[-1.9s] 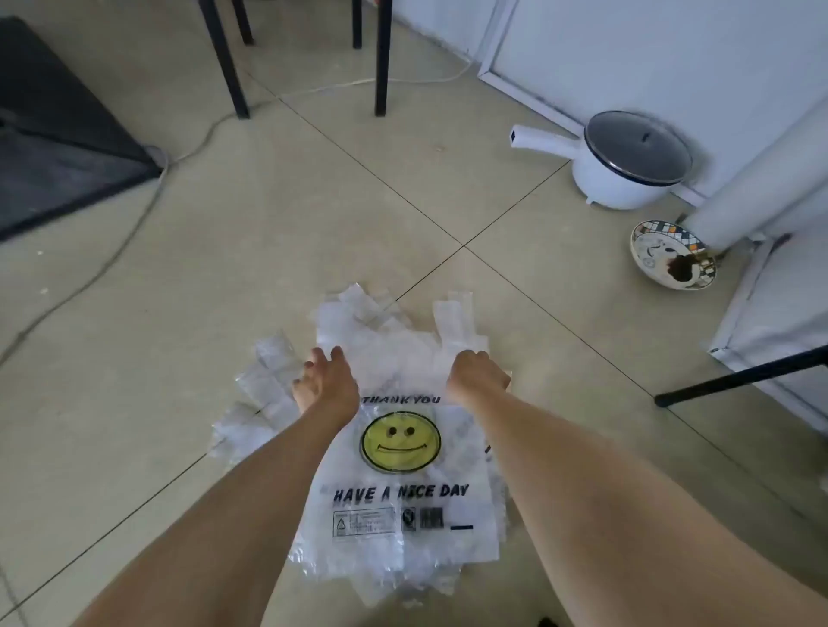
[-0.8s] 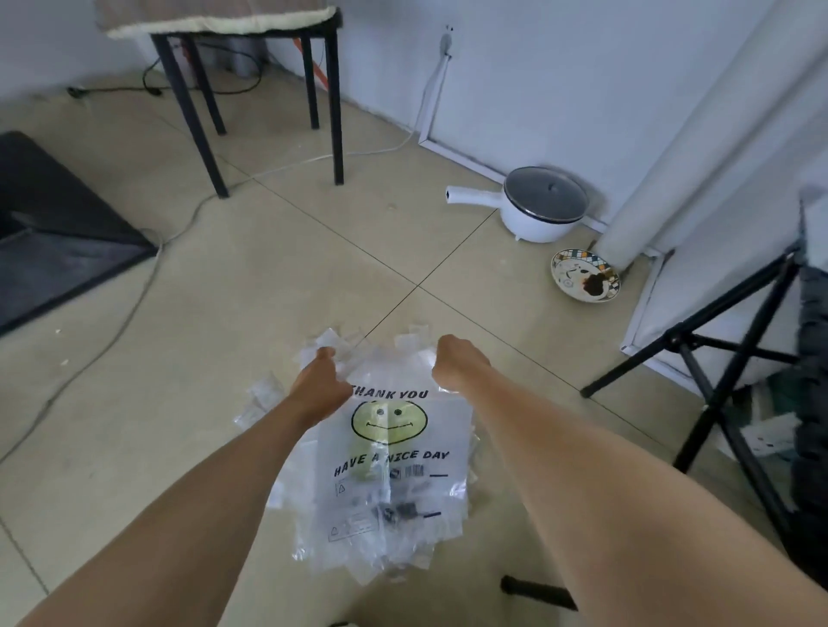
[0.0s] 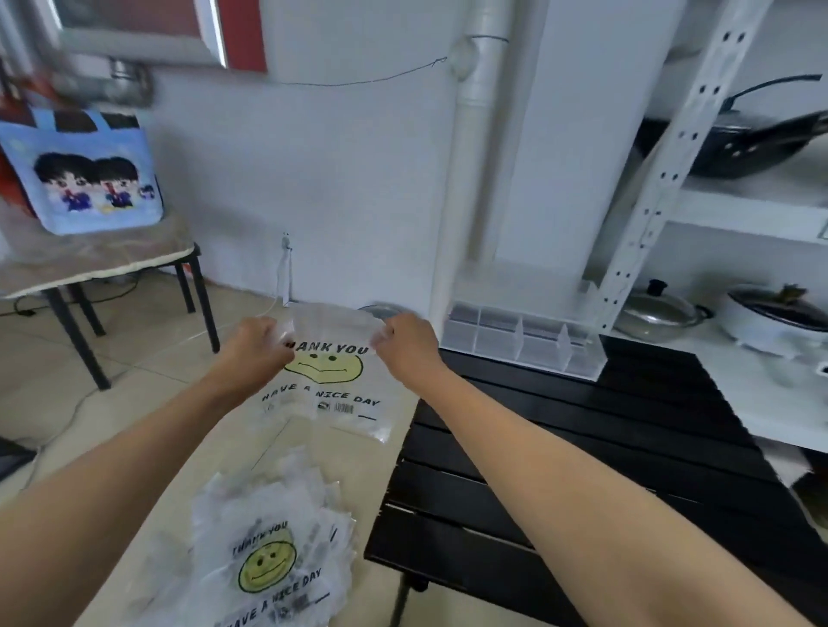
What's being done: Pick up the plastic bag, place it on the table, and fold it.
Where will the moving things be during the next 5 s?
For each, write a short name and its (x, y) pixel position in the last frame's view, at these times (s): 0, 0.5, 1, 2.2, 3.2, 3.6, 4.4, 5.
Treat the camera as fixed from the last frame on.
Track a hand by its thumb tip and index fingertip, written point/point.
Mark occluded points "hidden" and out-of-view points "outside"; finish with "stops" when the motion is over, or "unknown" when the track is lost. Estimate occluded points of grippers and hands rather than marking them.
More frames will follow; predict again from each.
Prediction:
translucent smiley-face plastic bag: (326, 371) (545, 351) (540, 459) (536, 445) (535, 449) (534, 447) (531, 445) (529, 464)
left hand: (289, 349)/(276, 354) (490, 316)/(479, 333) (476, 478)/(491, 461) (456, 485)/(468, 467) (473, 531)/(469, 445) (475, 531)/(467, 444) (443, 498)/(456, 457) (412, 590)/(438, 478)
right hand: (385, 338)/(386, 351) (622, 354)/(605, 351) (608, 538)/(601, 520) (599, 492)/(602, 528) (601, 561)/(592, 484) (604, 553)/(587, 525) (602, 524)/(594, 480) outside/(628, 558)

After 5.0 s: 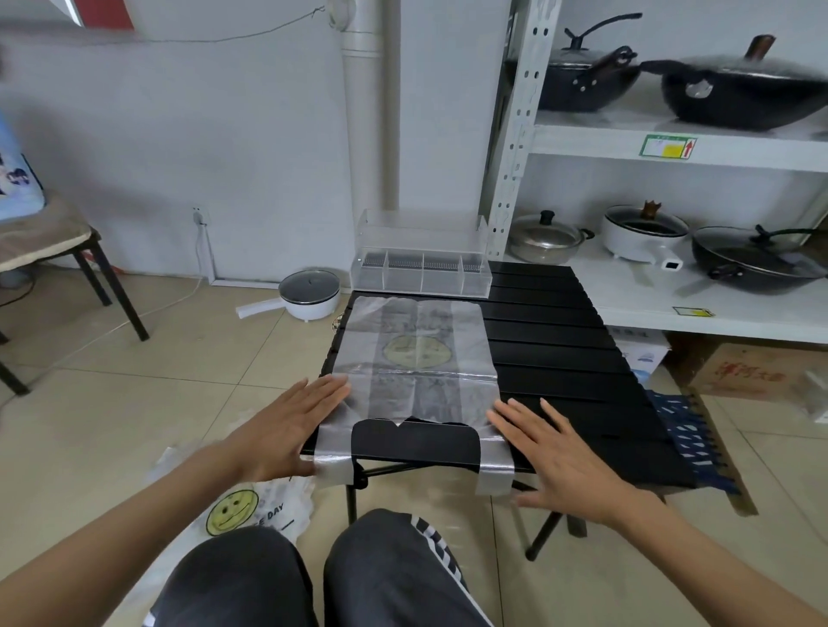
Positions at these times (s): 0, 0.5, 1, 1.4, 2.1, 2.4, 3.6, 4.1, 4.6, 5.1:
translucent smiley-face plastic bag: (417, 358) (417, 365) (419, 355) (426, 355) (425, 344) (426, 343) (429, 342) (426, 338) (434, 332) (425, 352)
left hand: (335, 468)/(347, 383) (325, 423)/(365, 397) (346, 393)/(366, 373) (356, 412)/(369, 366) (363, 370)/(346, 352) (360, 370)/(361, 369) (385, 355)/(378, 345) (420, 381)/(426, 378) (405, 384)/(409, 381) (383, 385)/(401, 374)
right hand: (499, 498)/(491, 409) (486, 447)/(473, 401) (480, 409)/(470, 378) (483, 384)/(479, 387) (484, 372)/(503, 366) (484, 373)/(491, 377) (462, 381)/(453, 369) (455, 384)/(450, 366) (482, 373)/(483, 380) (489, 392)/(483, 357)

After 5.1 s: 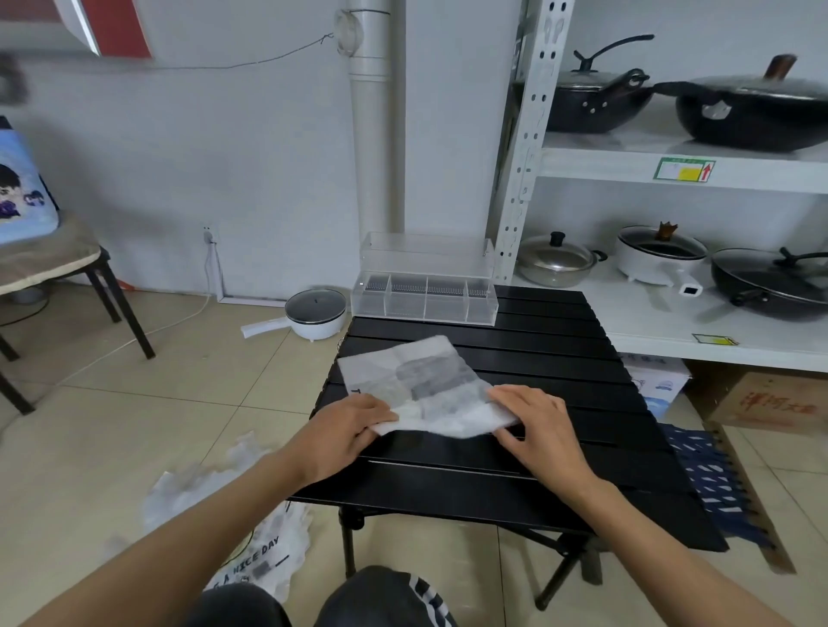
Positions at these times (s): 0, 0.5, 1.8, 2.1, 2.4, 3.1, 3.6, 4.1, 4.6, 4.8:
translucent smiley-face plastic bag: (424, 388) (425, 399) (414, 379) (416, 381) (415, 380) (406, 384) (408, 398) (403, 399) (407, 404) (408, 404)
left hand: (378, 424)/(398, 412) (378, 414)/(377, 408) (385, 395)/(389, 371) (396, 410)/(391, 375) (374, 413)/(393, 383) (384, 442)/(388, 413) (374, 423)/(393, 397) (364, 428)/(392, 394) (371, 428)/(394, 393) (372, 427)/(393, 391)
right hand: (493, 433)/(487, 395) (472, 431)/(466, 417) (436, 395)/(430, 381) (472, 395)/(464, 382) (444, 399)/(432, 374) (431, 432)/(417, 423) (427, 420)/(444, 362) (424, 403)/(432, 360) (430, 413)/(437, 375) (438, 415)/(442, 373)

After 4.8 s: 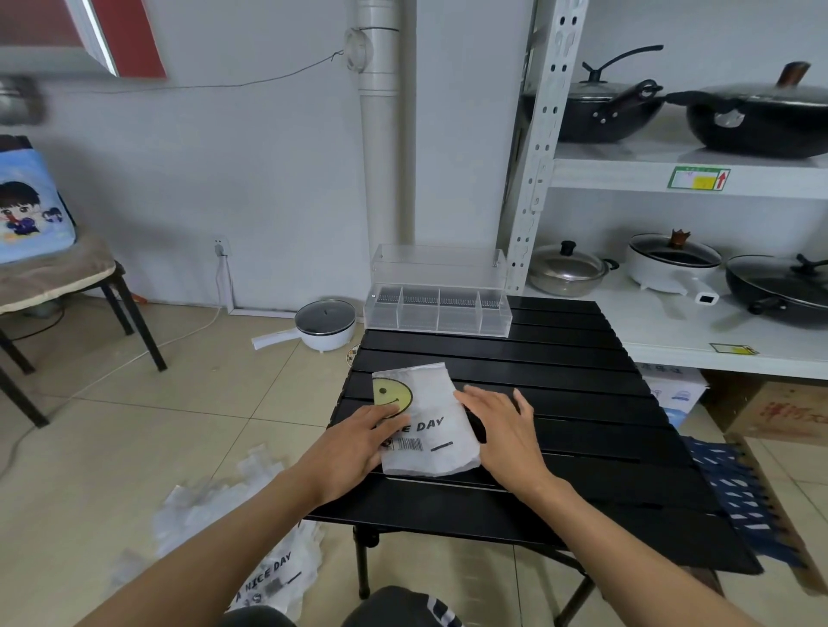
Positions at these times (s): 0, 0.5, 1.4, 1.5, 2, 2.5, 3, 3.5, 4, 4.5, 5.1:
translucent smiley-face plastic bag: (424, 419) (423, 418) (421, 388) (420, 389) (417, 388) (413, 394) (413, 398) (411, 398) (411, 398) (413, 395) (409, 343)
left hand: (388, 443)/(409, 406) (386, 443)/(411, 408) (381, 402)/(378, 370) (381, 401)/(384, 388) (384, 398)/(382, 404) (376, 400)/(360, 379) (383, 406)/(390, 387) (386, 403)/(378, 382) (384, 406)/(388, 383) (381, 405)/(393, 383) (372, 357)/(388, 324)
right hand: (455, 430)/(457, 387) (455, 434)/(452, 394) (451, 397)/(464, 389) (453, 393)/(467, 372) (457, 403)/(449, 382) (460, 405)/(449, 374) (456, 408)/(435, 378) (447, 406)/(440, 374) (454, 402)/(441, 375) (454, 404)/(436, 380) (445, 348)/(433, 358)

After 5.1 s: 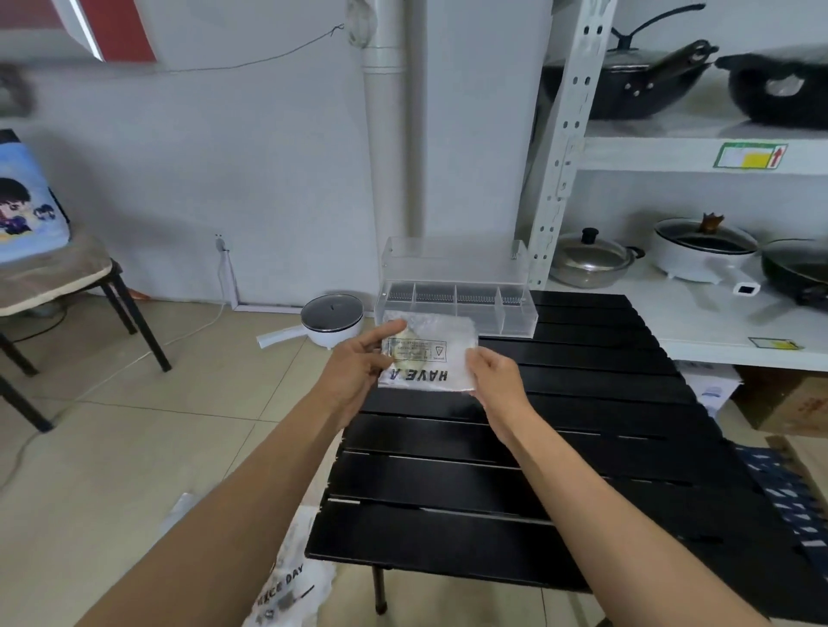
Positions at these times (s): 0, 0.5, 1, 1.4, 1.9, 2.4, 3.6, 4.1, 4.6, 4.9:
translucent smiley-face plastic bag: (428, 352) (416, 260) (424, 230) (422, 250) (430, 255) (428, 257) hidden (418, 256) stops
left hand: (388, 369)/(404, 330) (385, 272)/(394, 241) (395, 234)/(403, 228) (389, 249)/(391, 248) (412, 246)/(408, 255) (426, 244)/(402, 258) (373, 261)/(378, 250) (228, 380)/(237, 364) (131, 526)/(130, 528) (157, 551)/(154, 557)
right hand: (468, 355)/(454, 367) (457, 238)/(448, 209) (459, 237)/(444, 228) (459, 253)/(437, 254) (443, 261)/(449, 255) (442, 254)/(443, 267) (398, 239)/(397, 253) (237, 361)/(250, 375) (180, 506)/(190, 514) (216, 515)/(219, 517)

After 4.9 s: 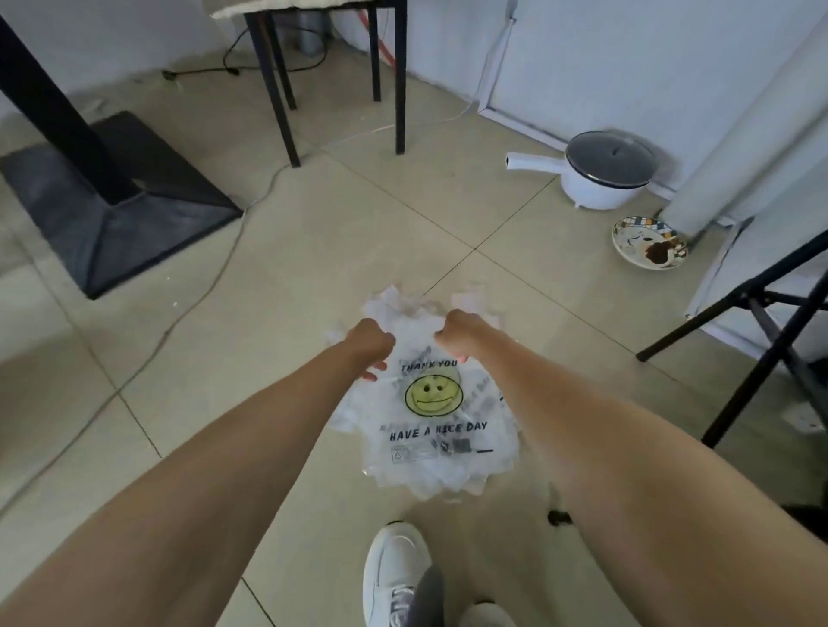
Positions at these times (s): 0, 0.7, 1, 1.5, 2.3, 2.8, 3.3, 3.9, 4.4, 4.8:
translucent smiley-face plastic bag: (433, 396) (432, 405) (426, 410) (418, 391) (537, 219) outside outside outside outside outside
left hand: (388, 337)/(379, 339) (393, 367)/(370, 365) (384, 377)/(365, 362) (377, 345)/(375, 338) (514, 110)/(532, 123) unknown
right hand: (447, 334)/(452, 340) (468, 366)/(480, 366) (474, 365)/(477, 366) (477, 344)/(476, 339) (721, 177)/(710, 181) unknown

